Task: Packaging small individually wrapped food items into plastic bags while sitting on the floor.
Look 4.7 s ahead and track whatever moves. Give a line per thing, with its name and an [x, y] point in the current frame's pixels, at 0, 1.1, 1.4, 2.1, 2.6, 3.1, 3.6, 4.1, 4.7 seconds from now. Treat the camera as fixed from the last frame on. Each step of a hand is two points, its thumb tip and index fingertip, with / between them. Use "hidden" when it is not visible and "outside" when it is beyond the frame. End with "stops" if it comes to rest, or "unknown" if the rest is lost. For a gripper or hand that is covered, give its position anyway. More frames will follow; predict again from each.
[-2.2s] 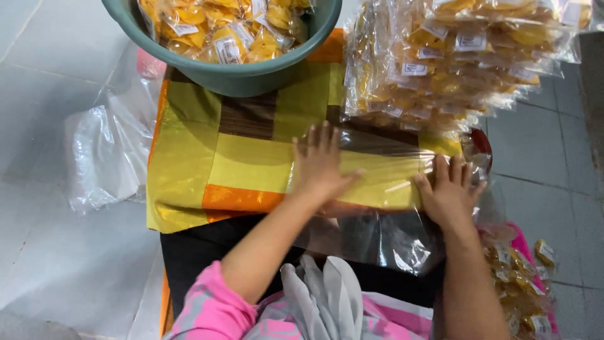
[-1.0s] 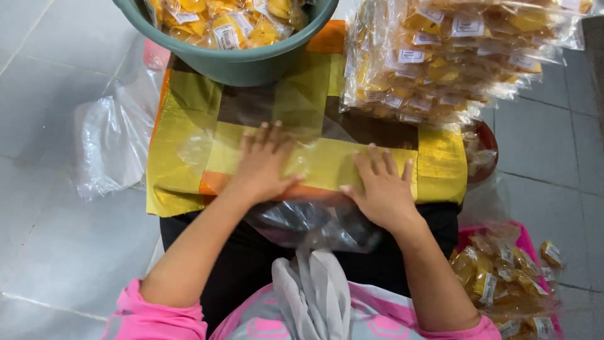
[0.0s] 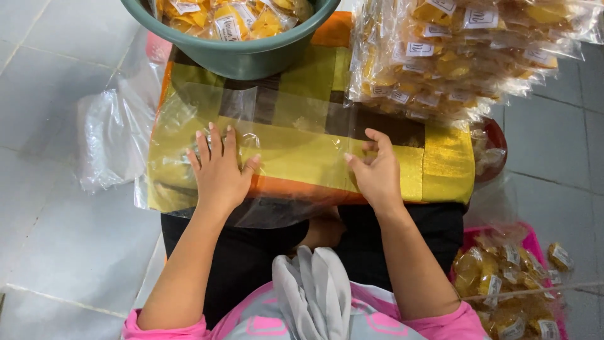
large clear plastic bag: [247, 154] [211, 151] [210, 148] [210, 148] [218, 164] [220, 167] [225, 171] [228, 170] [232, 170]
left hand: [258, 155]/[230, 131] [313, 165]/[282, 124] [284, 151]/[270, 123] [273, 149]/[279, 123] [300, 158]/[278, 126] [286, 148]/[282, 149] [295, 150]/[275, 123] [286, 122]/[278, 124] [297, 131]/[293, 126]
right hand: [346, 158]/[368, 134] [305, 140]/[290, 140] [290, 158]/[277, 144] [286, 142]/[285, 141] [306, 140]/[302, 138] [309, 141]/[308, 144] [302, 148]/[304, 146] [305, 150]/[311, 145] [314, 138]/[317, 133]

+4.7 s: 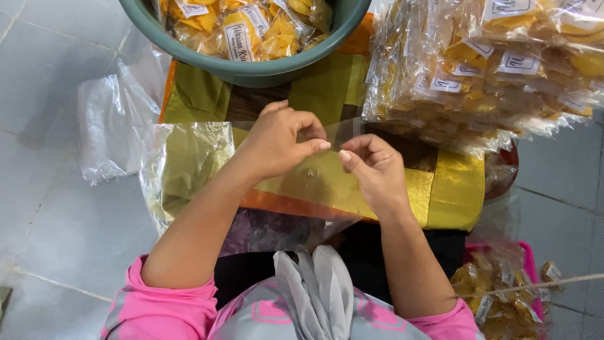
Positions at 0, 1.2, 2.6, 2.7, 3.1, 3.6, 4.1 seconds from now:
large clear plastic bag: [250, 184] [280, 165] [312, 169] [313, 169] [306, 163] [321, 136] [327, 143]
left hand: [324, 147]/[320, 140] [281, 65]/[275, 78] [351, 144]/[362, 83] [351, 144]/[363, 81] [360, 138]/[357, 52] [378, 171]/[355, 156] [349, 151]/[363, 143]
right hand: [340, 153]/[344, 146] [384, 171]/[386, 164] [392, 126]/[388, 115] [398, 133]/[387, 107] [390, 157]/[382, 129] [389, 149]/[374, 155] [408, 173]/[382, 156]

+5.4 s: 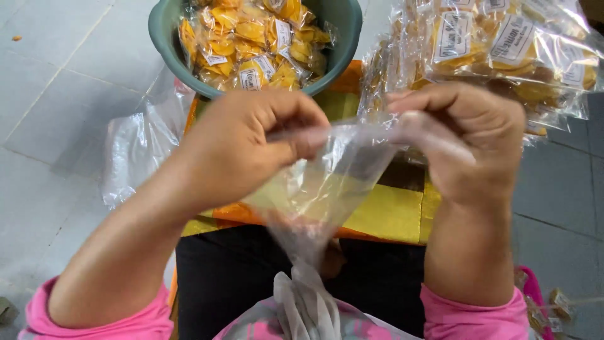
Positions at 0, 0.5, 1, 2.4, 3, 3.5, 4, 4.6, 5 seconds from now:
large clear plastic bag: [316, 184] [325, 194] [299, 144] [333, 182] [296, 175] [303, 192] [309, 174] [328, 170] [326, 143]
left hand: [316, 146]/[324, 147] [362, 69]/[344, 114] outside [361, 81]/[343, 82] [325, 164]/[314, 160] [346, 157]/[318, 155] [310, 148]/[329, 127] [377, 174]/[362, 99] [323, 153]/[328, 154]
right hand: [396, 127]/[403, 112] [513, 81]/[470, 108] [416, 157]/[410, 102] [470, 120]/[491, 103] [330, 164]/[336, 154] [373, 155]/[346, 147] [383, 143]/[382, 134] [357, 140]/[362, 143] [384, 156]/[388, 120]

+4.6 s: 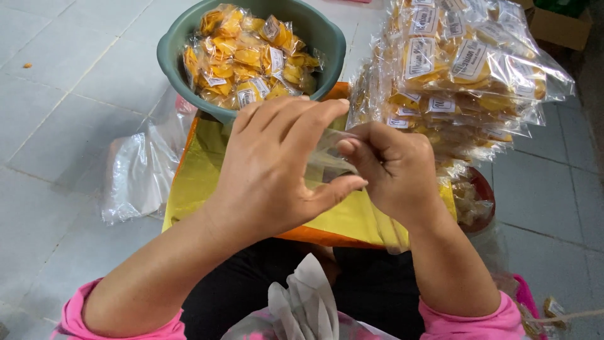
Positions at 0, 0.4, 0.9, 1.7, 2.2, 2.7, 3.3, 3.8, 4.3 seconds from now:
large clear plastic bag: [316, 170] [314, 148] [309, 148] [275, 200] [268, 216] [276, 221] [275, 219] [263, 210] [295, 209]
left hand: [356, 171]/[340, 107] [310, 154]/[314, 154] [297, 173]/[326, 130] [360, 285]/[376, 259] [355, 308]/[375, 286] [353, 313]/[370, 298] [358, 314]/[373, 307] [361, 320]/[375, 313] [200, 208]/[162, 198]
right hand: [341, 146]/[346, 148] [368, 162]/[369, 130] [327, 167]/[326, 165] [312, 235]/[299, 216] [277, 231]/[268, 207] [261, 212]/[256, 192] [249, 210]/[249, 187] [226, 214]/[215, 187] [254, 218]/[244, 179]

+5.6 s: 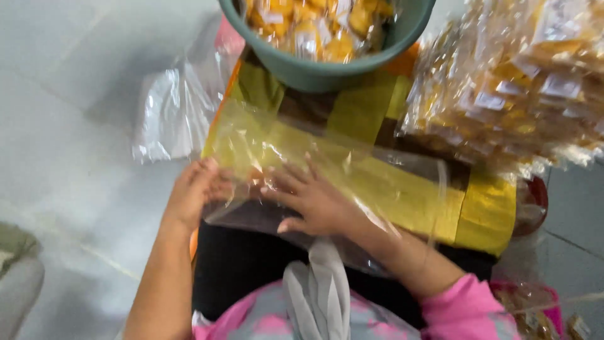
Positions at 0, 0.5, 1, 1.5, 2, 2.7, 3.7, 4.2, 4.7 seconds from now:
large clear plastic bag: [326, 184] [327, 176] [315, 167] [305, 173] [321, 166] [315, 163] [294, 147] [281, 133] [234, 119]
left hand: [208, 158]/[213, 161] [210, 157]/[212, 165] [206, 139]/[205, 143] [188, 153]/[186, 150] [267, 151]/[246, 115] [268, 137]/[246, 112] [442, 277]/[440, 233] [347, 179]/[369, 152] [304, 160]/[321, 129]
right hand: [280, 228]/[263, 183] [282, 202]/[278, 159] [296, 183]/[296, 144] [307, 190]/[310, 151] [316, 192]/[316, 151] [320, 175]/[325, 133] [289, 169]/[297, 136] [340, 187]/[326, 163] [500, 295]/[487, 300]

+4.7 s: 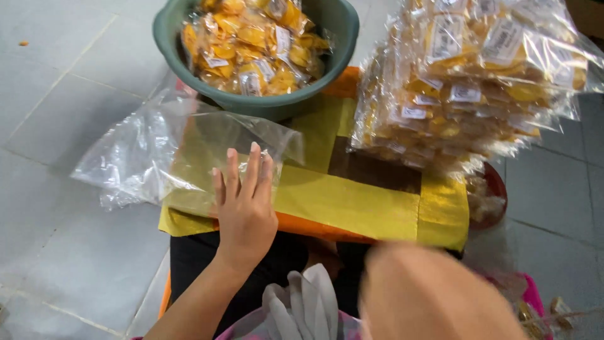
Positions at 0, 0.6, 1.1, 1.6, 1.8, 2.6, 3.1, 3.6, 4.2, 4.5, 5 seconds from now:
large clear plastic bag: [193, 156] [197, 157] [205, 154] [204, 144] [206, 152] [196, 146] [205, 152] [233, 156] [229, 155] [240, 160] [245, 177]
small wrapped yellow snack packet: [284, 12] [284, 12] [284, 12] outside outside [340, 72] [372, 152] [322, 189] [313, 194] [313, 205] [320, 237]
left hand: [259, 184]/[270, 156] [255, 191]/[267, 154] [281, 201]/[269, 166] [283, 202]/[276, 172] [283, 203]/[278, 172] [289, 197]/[275, 159] [303, 188]/[285, 153] [309, 180]/[313, 174] [298, 177]/[303, 182] [310, 195]/[304, 197] [317, 228]/[315, 220]
right hand: [459, 287]/[447, 294] [413, 289]/[399, 288] [315, 29]/[319, 35] outside [285, 9]/[292, 5] [341, 97]/[352, 62] [363, 164]/[385, 140] [306, 196]/[320, 196] [337, 181]/[340, 158] [330, 189]/[352, 161] [329, 225]/[326, 215]

